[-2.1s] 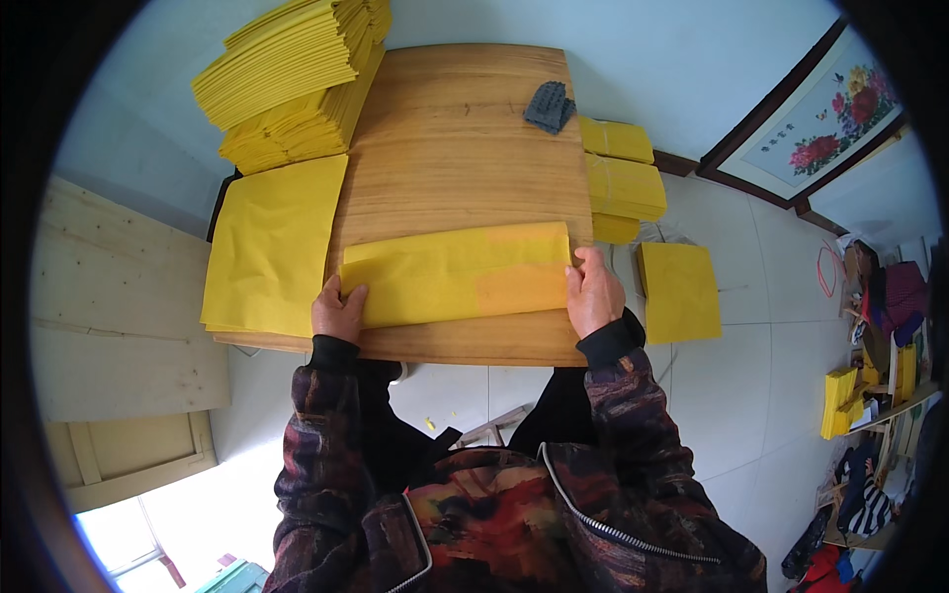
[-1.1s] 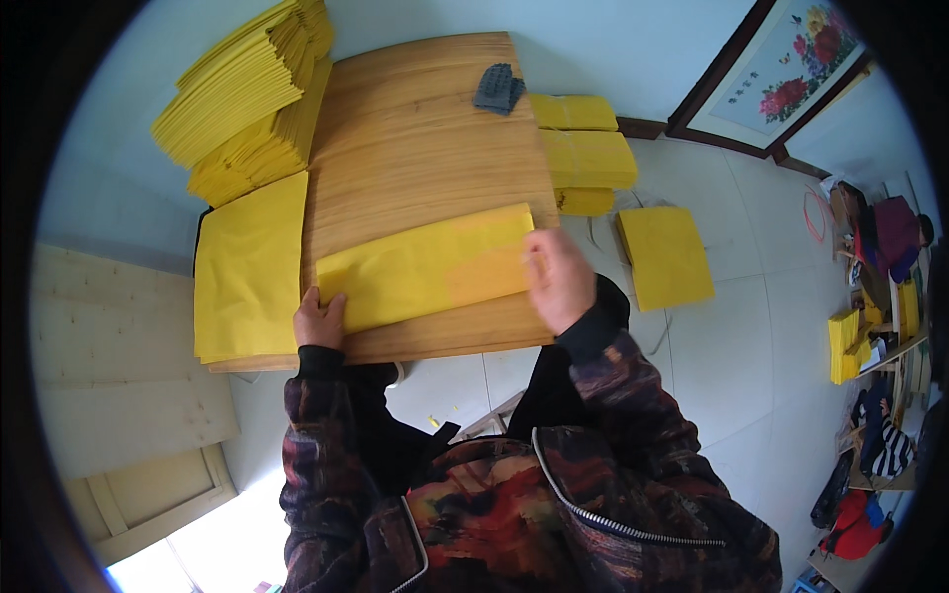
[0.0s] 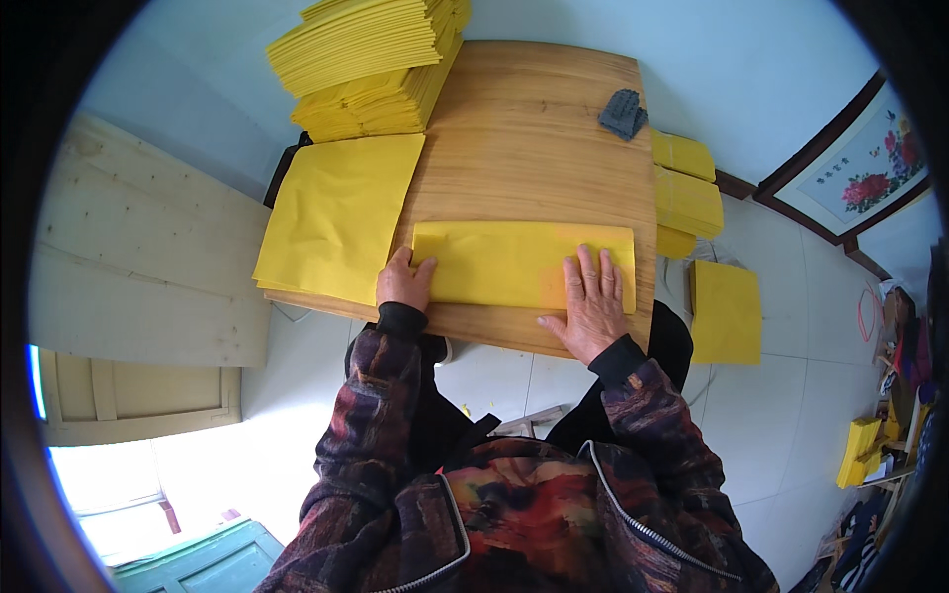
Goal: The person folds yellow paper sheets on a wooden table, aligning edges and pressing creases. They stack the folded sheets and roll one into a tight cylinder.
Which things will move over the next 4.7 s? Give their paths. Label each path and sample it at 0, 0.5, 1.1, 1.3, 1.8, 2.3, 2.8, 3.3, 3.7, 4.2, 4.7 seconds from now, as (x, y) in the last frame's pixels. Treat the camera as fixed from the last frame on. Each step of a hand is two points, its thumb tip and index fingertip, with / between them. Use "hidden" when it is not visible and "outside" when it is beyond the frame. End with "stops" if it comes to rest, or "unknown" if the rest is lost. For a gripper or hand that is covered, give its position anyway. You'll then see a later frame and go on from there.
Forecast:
left hand: (433, 258)/(414, 259) (427, 259)/(405, 263) (425, 258)/(406, 264) (411, 260)/(396, 251) (493, 264)/(471, 227) (468, 263)/(455, 226) (495, 308)/(488, 267) (416, 306)/(411, 295) (445, 332)/(449, 319) (437, 321)/(445, 308) (433, 309)/(432, 306)

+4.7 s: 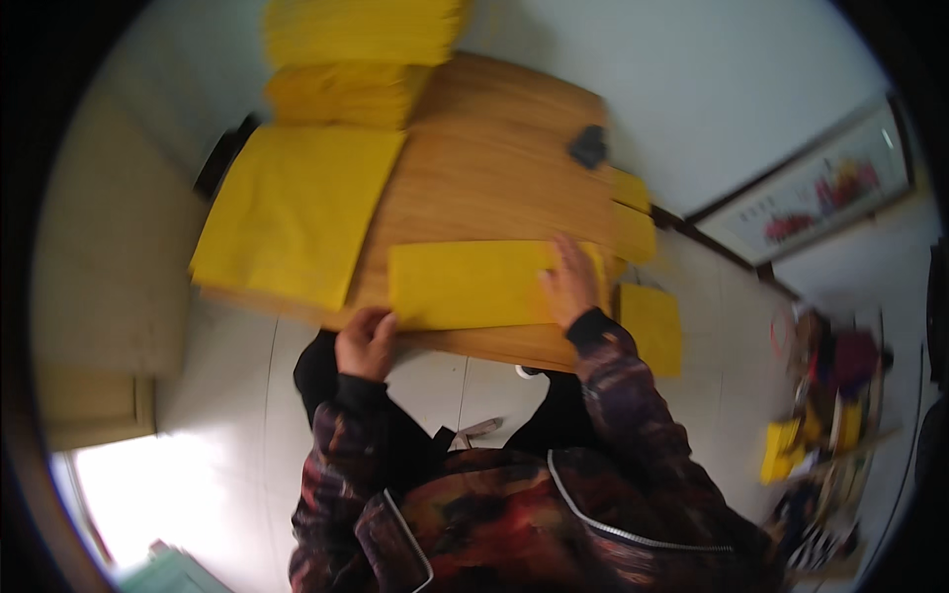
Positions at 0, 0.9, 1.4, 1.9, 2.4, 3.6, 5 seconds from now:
left hand: (392, 316)/(388, 313) (381, 300)/(371, 307) (384, 296)/(373, 300) (384, 294)/(373, 298) (378, 295)/(365, 299) (387, 295)/(377, 301) (434, 279)/(419, 239)
right hand: (543, 274)/(556, 239) (586, 290)/(598, 276) (589, 290)/(600, 279) (589, 290)/(598, 284) (584, 291)/(596, 283) (509, 296)/(521, 255) (431, 287)/(449, 247)

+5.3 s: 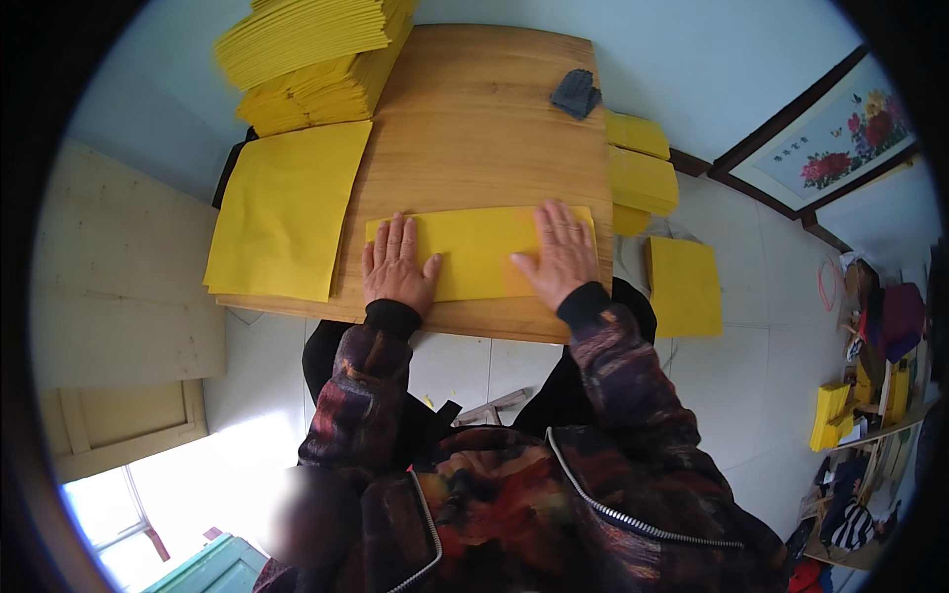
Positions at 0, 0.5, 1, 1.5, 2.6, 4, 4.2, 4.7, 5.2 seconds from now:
folded yellow paper: (480, 252) (483, 248) (478, 251) (480, 248) (496, 250) (485, 73) stops
left hand: (434, 258)/(406, 220) (503, 258)/(489, 218) (402, 267)/(385, 230) (400, 266)/(383, 230) (450, 372)/(454, 316) (492, 139)/(478, 109) (494, 139)/(478, 109) (445, 273)/(438, 227) (334, 339)/(328, 338)
right hand: (512, 257)/(538, 208) (531, 252)/(554, 205) (473, 258)/(495, 214) (552, 239)/(582, 203) (574, 189)/(580, 169) (558, 210)/(561, 199) (557, 208)/(562, 198) (563, 199)/(563, 192) (480, 216)/(480, 201)

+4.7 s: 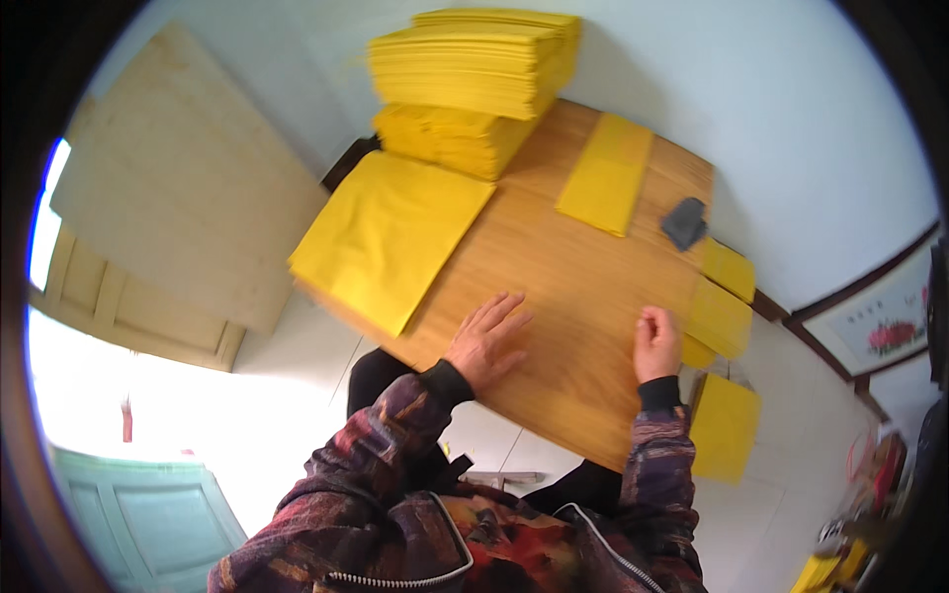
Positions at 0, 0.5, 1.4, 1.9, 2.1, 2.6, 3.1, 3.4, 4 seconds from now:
left hand: (512, 352)/(521, 310) (390, 365)/(385, 362) (392, 371)/(389, 369) (378, 342)/(376, 336) (380, 307)/(380, 281) (387, 309)/(398, 292) (367, 324)/(385, 293) (368, 323)/(389, 293) (378, 317)/(397, 287)
right hand: (641, 321)/(643, 314) (562, 312)/(567, 299) (417, 299)/(420, 295) (420, 291)/(426, 290) (422, 293)/(428, 290) (422, 306)/(426, 291) (692, 244)/(698, 230) (704, 240)/(711, 235) (439, 342)/(431, 322)

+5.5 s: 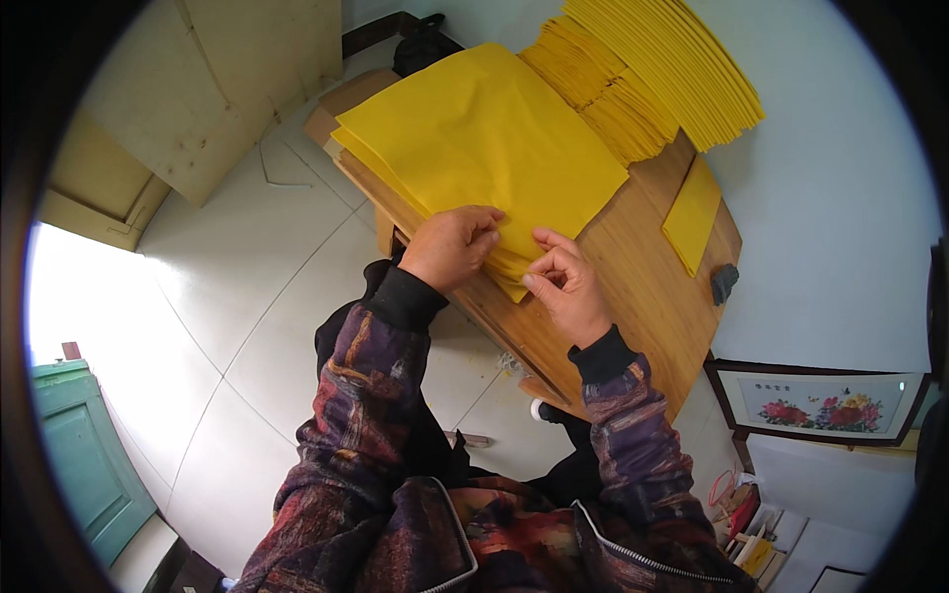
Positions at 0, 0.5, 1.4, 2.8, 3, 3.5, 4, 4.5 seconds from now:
right hand: (526, 281)/(531, 277) (528, 270)/(535, 264) (532, 260)/(534, 259) (527, 281)/(533, 282) stops

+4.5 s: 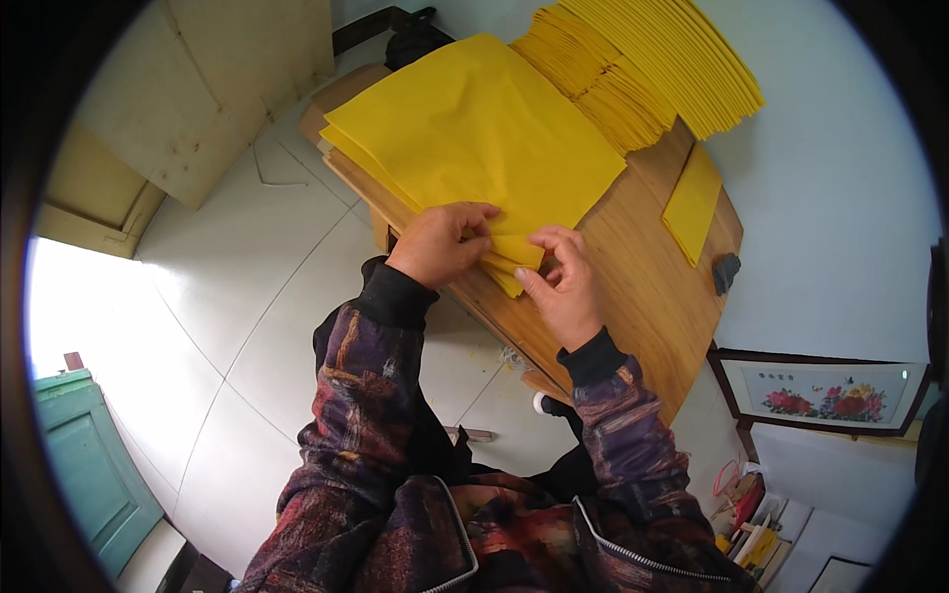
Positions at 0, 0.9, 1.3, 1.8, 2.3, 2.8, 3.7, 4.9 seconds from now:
right hand: (522, 273)/(530, 257) (519, 274)/(528, 271) (526, 273)/(528, 258) (517, 272)/(527, 272) (523, 271)/(526, 275) (520, 270)/(524, 274) (528, 272)/(533, 261) (532, 305)/(541, 292)

